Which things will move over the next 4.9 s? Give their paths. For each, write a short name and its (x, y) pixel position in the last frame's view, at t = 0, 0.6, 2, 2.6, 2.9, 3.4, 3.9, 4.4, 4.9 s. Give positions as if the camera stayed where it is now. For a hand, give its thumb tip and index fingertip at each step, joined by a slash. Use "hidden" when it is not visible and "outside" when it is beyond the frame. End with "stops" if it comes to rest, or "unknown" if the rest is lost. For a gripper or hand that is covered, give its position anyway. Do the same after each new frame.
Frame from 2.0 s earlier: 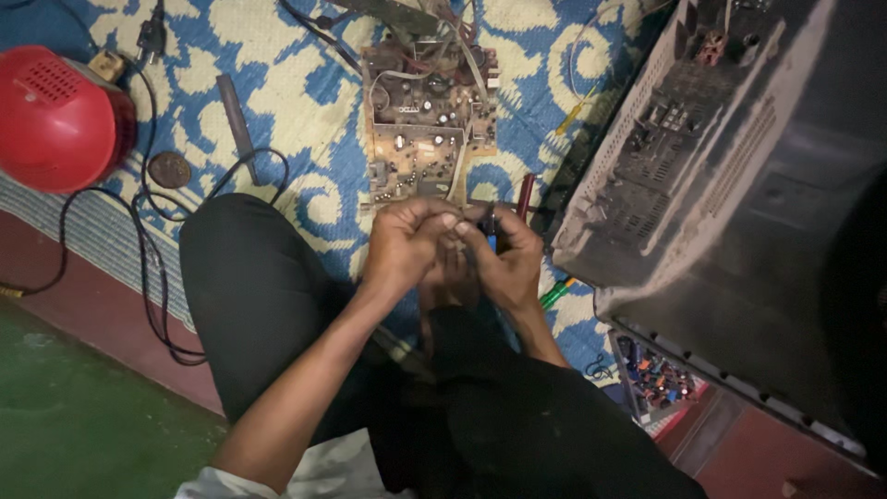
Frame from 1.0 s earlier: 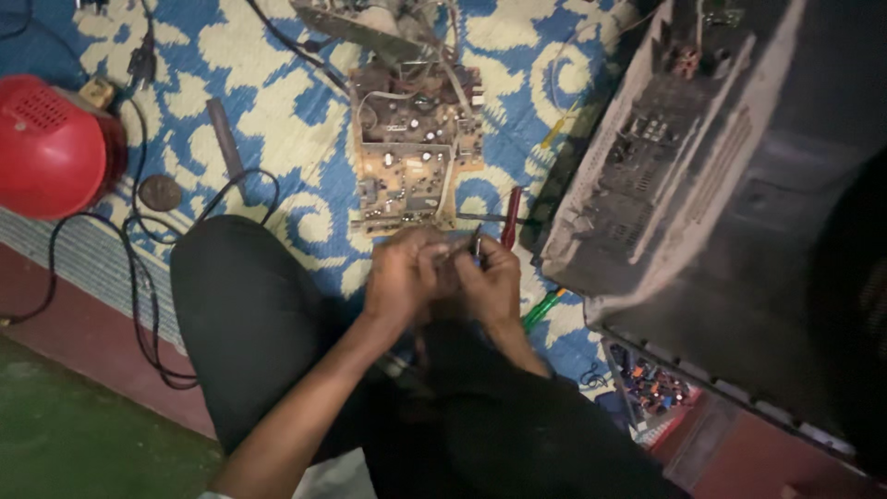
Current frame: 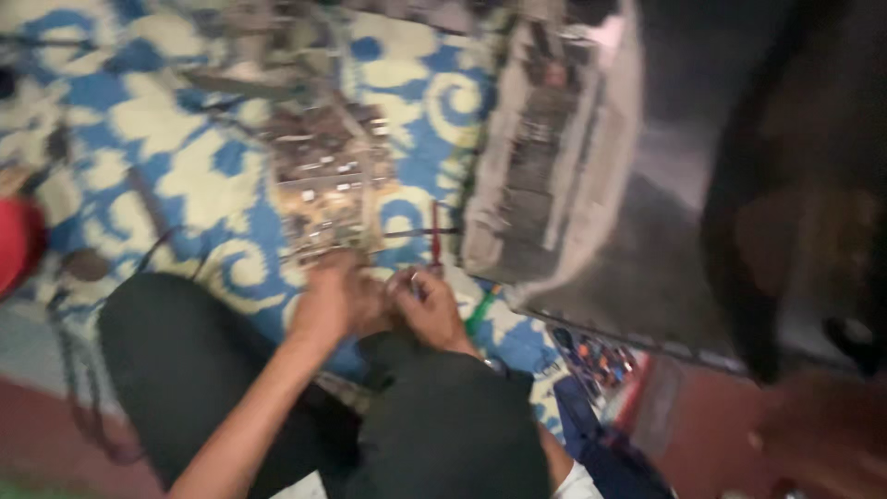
small round flux tin: (86, 263) hidden hidden (288, 230) (321, 237) (333, 240) (344, 247) (348, 248) (272, 236)
tiny orange electronic component: hidden hidden (335, 247) (360, 220) (362, 228) (363, 236) (360, 246) (359, 248) (370, 240)
left hand: (368, 282)/(354, 274) (304, 270)/(306, 264) (112, 275)/(106, 253) (319, 246)/(291, 204) (355, 243)/(320, 207) (357, 257)/(334, 209) (365, 268)/(340, 224) (371, 271)/(344, 228) (301, 247)/(267, 211)
right hand: (398, 291)/(396, 292) (472, 330)/(483, 311) (342, 254)/(340, 247) (370, 224)/(368, 217) (373, 233)/(367, 219) (373, 243)/(369, 231) (368, 242)/(361, 232) (368, 248)/(362, 239) (386, 241)/(383, 229)

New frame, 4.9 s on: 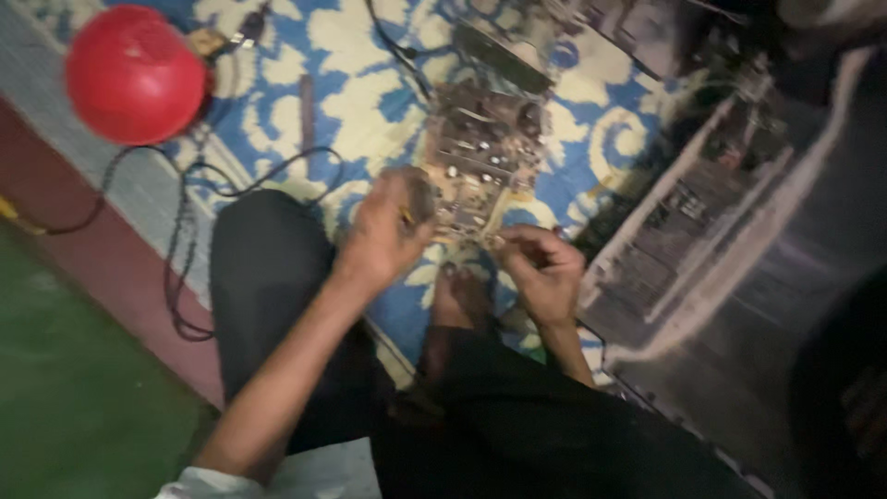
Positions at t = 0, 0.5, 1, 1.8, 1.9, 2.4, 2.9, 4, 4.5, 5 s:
small round flux tin: (414, 198) (281, 110) (435, 197) (451, 211) (449, 211) (449, 211) hidden hidden (251, 118) (251, 118)
tiny orange electronic component: (491, 238) (484, 221) (456, 207) (470, 218) (468, 209) (466, 219) (476, 214) hidden hidden hidden
left hand: (430, 218)/(419, 173) (313, 140)/(284, 92) (444, 227)/(445, 169) (457, 237)/(459, 182) (456, 235)/(457, 180) (456, 238)/(456, 183) (457, 240)/(458, 183) (260, 140)/(247, 126) (55, 203)/(41, 194) (18, 195)/outside
right hand: (505, 246)/(507, 234) (496, 222)/(493, 211) (468, 214)/(465, 203) (476, 217)/(479, 206) (475, 218)/(478, 206) (474, 223)/(473, 210) (486, 221)/(483, 207) (570, 209)/(572, 203) (458, 240)/(458, 231) (405, 222)/(403, 215)

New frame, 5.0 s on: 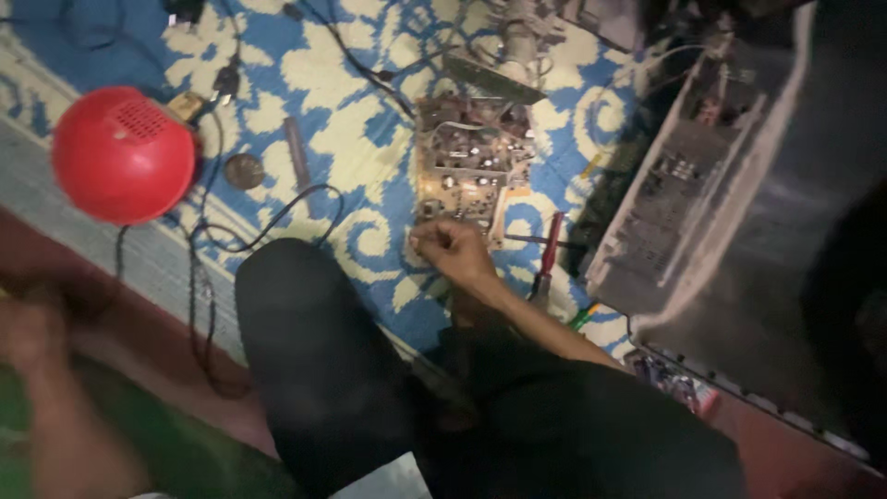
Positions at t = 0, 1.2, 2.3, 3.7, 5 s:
yellow soldering iron: hidden outside hidden (636, 236) (568, 270)
left hand: (27, 293)/(5, 298) (690, 465)/(649, 365) (357, 175)/(346, 169) (417, 171)/(418, 162) (480, 184)/(479, 176)
right hand: (412, 239)/(408, 232) outside unknown

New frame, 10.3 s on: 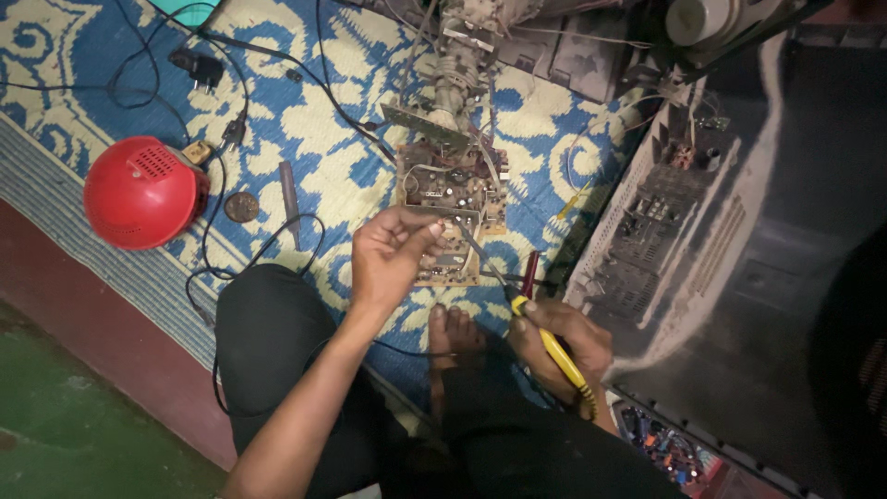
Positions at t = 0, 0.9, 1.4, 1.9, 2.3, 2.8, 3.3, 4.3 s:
large circuit board: (449, 211) (449, 211) (449, 211) (449, 211) (449, 211) (449, 211) (449, 211) (450, 242)
yellow soldering iron: (525, 309) (522, 313) (521, 312) (520, 311) (525, 310) (580, 321) (607, 304) (524, 284)
tiny orange electronic component: (442, 222) (439, 223) (439, 222) (439, 223) (440, 224) (383, 220) (341, 217) hidden
left hand: (436, 229)/(436, 225) (434, 227)/(437, 225) (432, 227)/(436, 228) (434, 228)/(436, 231) (432, 230)/(435, 232) (353, 193)/(361, 190) (413, 231)/(394, 237) (441, 218)/(441, 237)
right hand: (523, 324)/(528, 310) (521, 328)/(527, 317) (518, 326)/(525, 317) (518, 326)/(523, 319) (524, 327)/(527, 318) (591, 332)/(595, 330) (611, 329)/(603, 309) (458, 311)/(498, 300)

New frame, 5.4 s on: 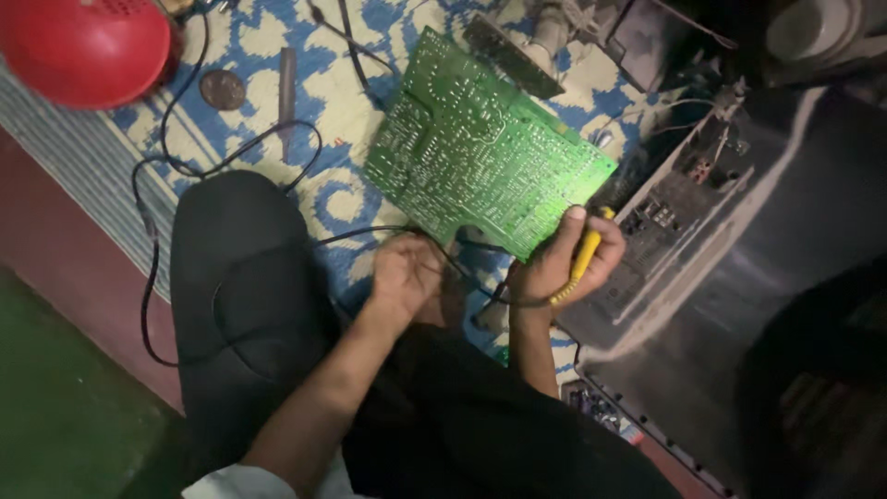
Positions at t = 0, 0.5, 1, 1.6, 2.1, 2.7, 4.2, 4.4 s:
large circuit board: (482, 150) (466, 158) (460, 172) (440, 162) (439, 162) (441, 151) (462, 168) (453, 157)
yellow soldering iron: (593, 241) (580, 238) (574, 257) (653, 320) (523, 251) (511, 223) (502, 246) (486, 242)
left hand: (412, 237)/(418, 231) (428, 179)/(446, 179) (413, 192)/(428, 187) (406, 185)/(419, 175) (402, 183)/(416, 182) (415, 195)/(431, 189) (446, 223)/(450, 207) (433, 224)/(437, 199)
right hand: (577, 217)/(590, 223) (566, 216)/(577, 221) (558, 244)/(566, 247) (669, 354)/(639, 328) (476, 266)/(503, 255) (470, 236)/(491, 223) (469, 258)/(481, 251) (449, 262)/(466, 253)

